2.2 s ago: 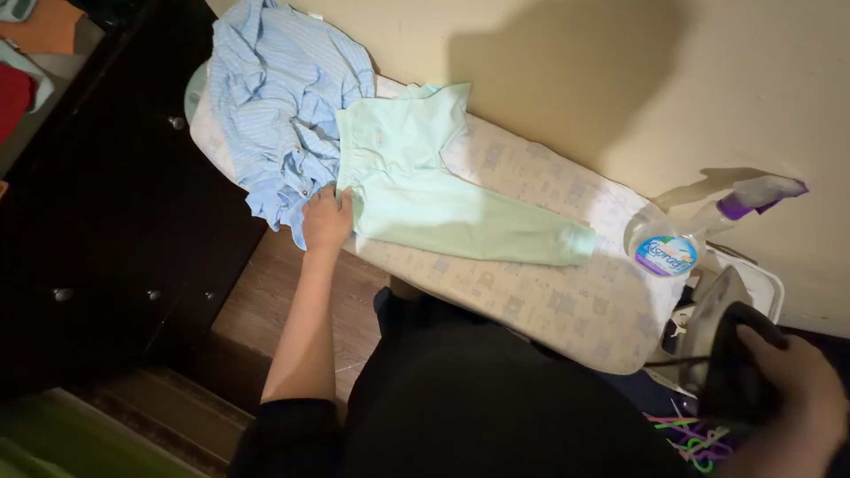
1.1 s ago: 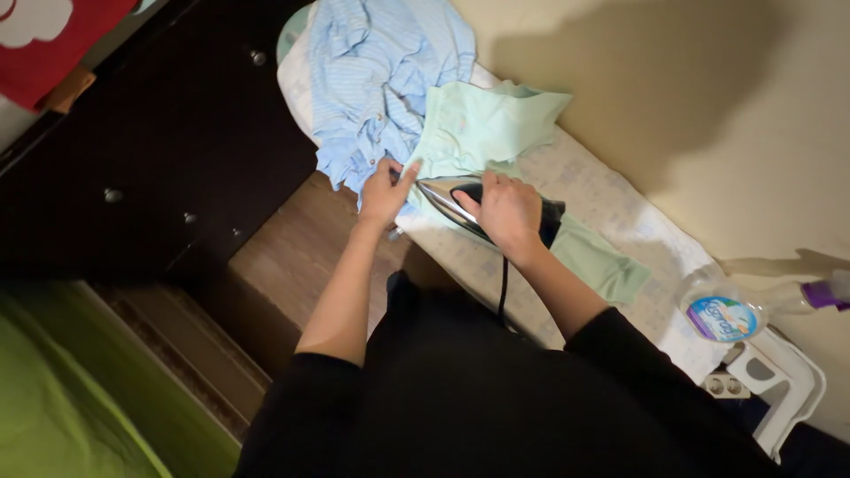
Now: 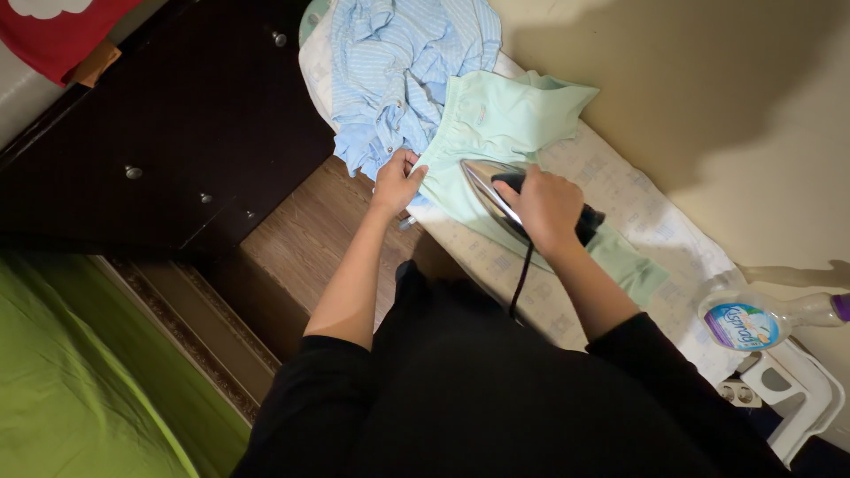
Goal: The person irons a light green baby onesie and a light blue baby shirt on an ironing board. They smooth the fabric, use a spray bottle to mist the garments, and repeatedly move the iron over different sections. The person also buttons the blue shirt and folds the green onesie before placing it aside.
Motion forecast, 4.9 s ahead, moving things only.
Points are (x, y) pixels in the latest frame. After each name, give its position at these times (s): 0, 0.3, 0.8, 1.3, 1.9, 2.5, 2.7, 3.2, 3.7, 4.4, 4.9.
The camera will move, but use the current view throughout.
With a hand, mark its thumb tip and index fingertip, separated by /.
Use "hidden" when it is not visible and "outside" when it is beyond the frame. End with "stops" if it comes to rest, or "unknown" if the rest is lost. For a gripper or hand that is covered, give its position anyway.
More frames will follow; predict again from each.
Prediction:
black and silver clothes iron: (529, 206) (527, 253) (589, 272) (558, 203) (527, 164) (552, 189) (554, 246) (559, 289) (737, 462) (764, 425) (750, 418)
light green baby pants: (505, 157) (505, 169) (506, 165) (503, 151) (508, 132) (496, 136) (495, 139) (501, 148) (499, 143) (509, 154) (494, 153)
left hand: (426, 170)/(414, 164) (424, 167)/(415, 164) (423, 160)/(415, 156) (418, 155)/(410, 153) (416, 145)/(409, 143) (413, 140)/(411, 105) (401, 149)/(431, 112) (407, 152)/(436, 116) (411, 152)/(434, 120) (392, 162)/(420, 148) (451, 75)/(436, 43)
right hand: (495, 187)/(532, 186) (497, 239)/(532, 237) (562, 250)/(597, 261) (530, 184)/(563, 195) (492, 151)/(526, 156) (521, 170)/(552, 181) (527, 230)/(555, 240) (534, 267)/(564, 281) (758, 434)/(766, 469) (797, 387)/(840, 410) (604, 132)/(615, 120)

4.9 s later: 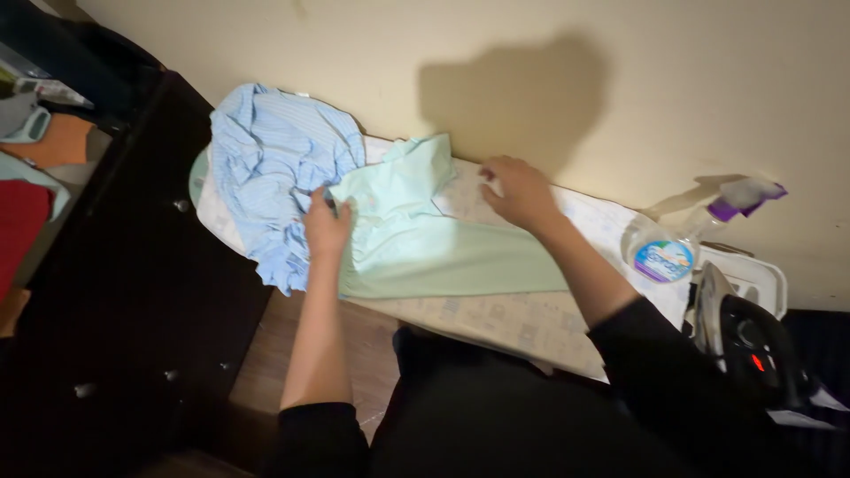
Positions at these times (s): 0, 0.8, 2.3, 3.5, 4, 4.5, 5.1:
black and silver clothes iron: (746, 345) (746, 345) (715, 334) (516, 287) (456, 271) (576, 317) (623, 334)
light green baby pants: (418, 239) (385, 240) (464, 262) (441, 246) (448, 238) (460, 249) (465, 254)
left hand: (348, 203)/(322, 187) (276, 228)/(303, 192) (389, 248)/(374, 252) (368, 252)/(360, 256) (373, 252)/(364, 257) (385, 251)/(376, 256) (392, 255)/(380, 256)
right hand: (485, 190)/(487, 177) (580, 209)/(588, 215) (714, 298)/(763, 320) (483, 280)/(517, 282) (423, 274)/(453, 273) (536, 312)/(567, 315) (578, 312)/(616, 328)

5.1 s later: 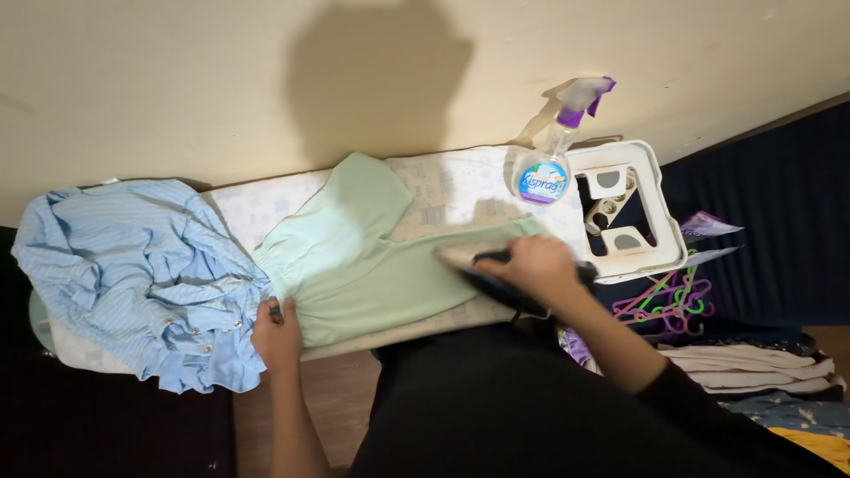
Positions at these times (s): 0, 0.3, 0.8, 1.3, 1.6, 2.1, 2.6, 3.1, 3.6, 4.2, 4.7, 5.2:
black and silver clothes iron: (515, 276) (628, 240) (638, 227) (627, 257) (627, 257) (627, 257) (627, 257) (627, 257) (627, 257) (612, 231) (568, 269) (371, 281)
light green baby pants: (365, 259) (363, 262) (369, 265) (294, 286) (288, 294) (300, 311) (305, 266) (267, 295) (398, 271) (404, 274) (405, 281) (408, 283)
left hand: (291, 301)/(281, 308) (290, 294)/(279, 302) (277, 294)/(274, 293) (217, 323)/(194, 322) (208, 313)/(183, 319) (265, 345)/(205, 341) (227, 273)/(110, 261) (196, 379)/(24, 316) (264, 326)/(279, 313) (290, 281)/(284, 283) (294, 287)/(289, 301) (286, 290)/(287, 303)
right hand: (479, 267)/(518, 261) (608, 215)/(649, 222) (620, 199)/(651, 213) (398, 252)/(399, 241) (350, 272)/(352, 264) (343, 284)/(336, 265) (376, 299)/(361, 243) (386, 299)/(370, 259) (535, 266)/(524, 254) (605, 202)/(636, 207) (551, 258)/(590, 256) (340, 289)/(372, 277)

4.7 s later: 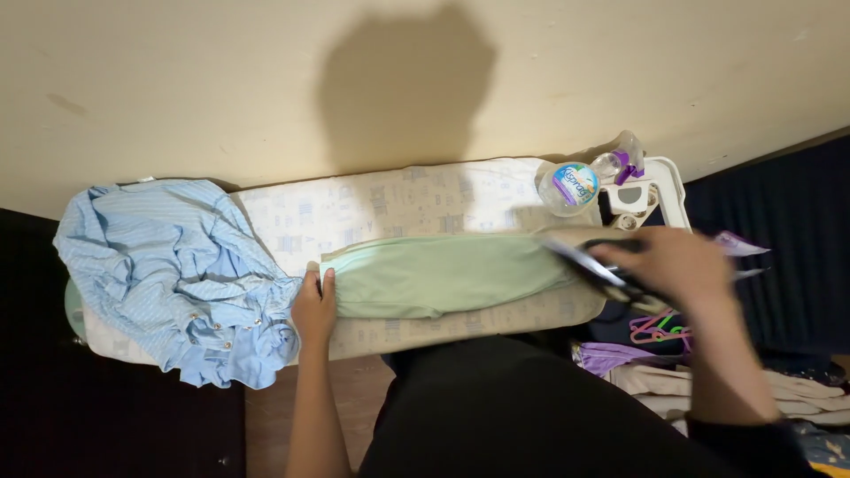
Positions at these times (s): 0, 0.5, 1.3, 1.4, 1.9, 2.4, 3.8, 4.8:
black and silver clothes iron: (619, 270) (415, 269) (479, 250) (464, 271) (443, 279) (537, 269) (640, 231) (640, 231)
light green baby pants: (438, 274) (440, 275) (409, 277) (398, 279) (414, 269) (413, 270) (454, 269) (420, 278)
clear spray bottle with purple nozzle: (586, 179) (586, 179) (586, 179) (586, 179) (586, 179) (586, 179) (587, 173) (519, 156)
left hand: (330, 272)/(323, 285) (323, 274)/(322, 287) (313, 269)/(313, 284) (311, 268)/(311, 283) (309, 266)/(308, 278) (312, 265)/(305, 256) (368, 296)/(358, 281) (300, 318)/(299, 321)
right hand: (595, 259)/(635, 260) (377, 276)/(408, 266) (445, 248)/(480, 245) (431, 277)/(465, 270) (396, 283)/(434, 266) (528, 255)/(565, 267) (563, 161)/(610, 159) (509, 178)/(536, 160)

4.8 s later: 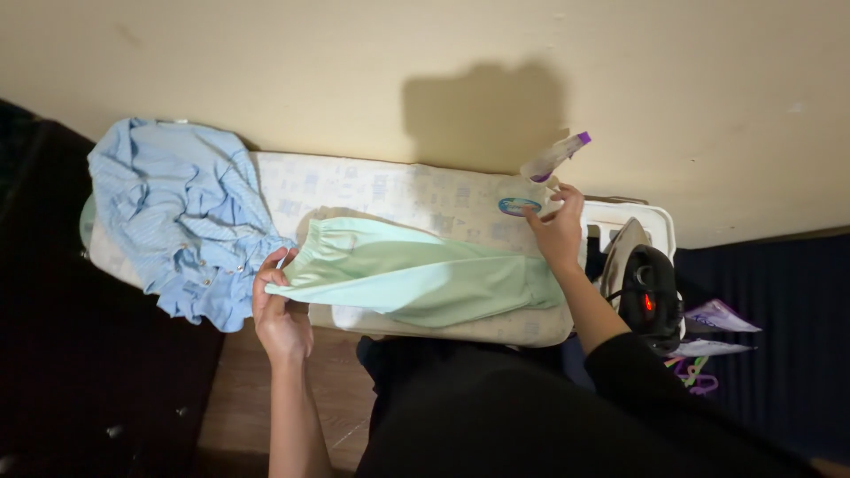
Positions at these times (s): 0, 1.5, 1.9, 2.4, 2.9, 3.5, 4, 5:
light green baby pants: (405, 276) outside outside outside outside outside stops
clear spray bottle with purple nozzle: (534, 189) hidden hidden hidden hidden (512, 153) stops
light blue striped baby shirt: (183, 216) (183, 216) (183, 216) (183, 216) (183, 216) (187, 167) (70, 170) (103, 192)
left hand: (288, 285)/(285, 287) outside outside outside outside outside (57, 261)/(63, 232) (64, 215)/(83, 170)
right hand: (524, 211)/(554, 199) outside outside outside outside (210, 231)/(217, 198) (22, 271)/(11, 243) (144, 219)/(150, 229)

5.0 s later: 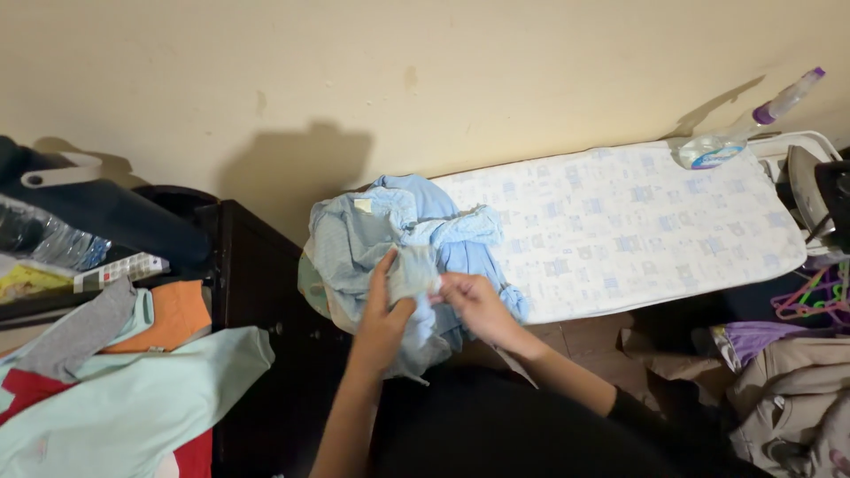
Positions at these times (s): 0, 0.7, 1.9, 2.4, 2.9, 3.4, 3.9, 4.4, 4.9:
light blue striped baby shirt: (398, 272) (407, 284) (415, 297) (411, 290) (420, 302) (415, 307) (401, 304) stops
left hand: (414, 296)/(397, 256) (366, 287)/(359, 273) (412, 328)/(412, 308) (411, 302)/(398, 272) (435, 331)/(433, 307) (429, 329)/(431, 313) (395, 294)/(391, 274) (397, 298)/(388, 279) (395, 306)/(386, 286)
right hand: (437, 285)/(430, 294) (480, 246)/(469, 235) (441, 290)/(449, 272) (430, 295)/(444, 270) (446, 278)/(457, 265) (444, 278)/(461, 272) (414, 312)/(423, 303) (413, 303)/(417, 289) (421, 298)/(429, 296)

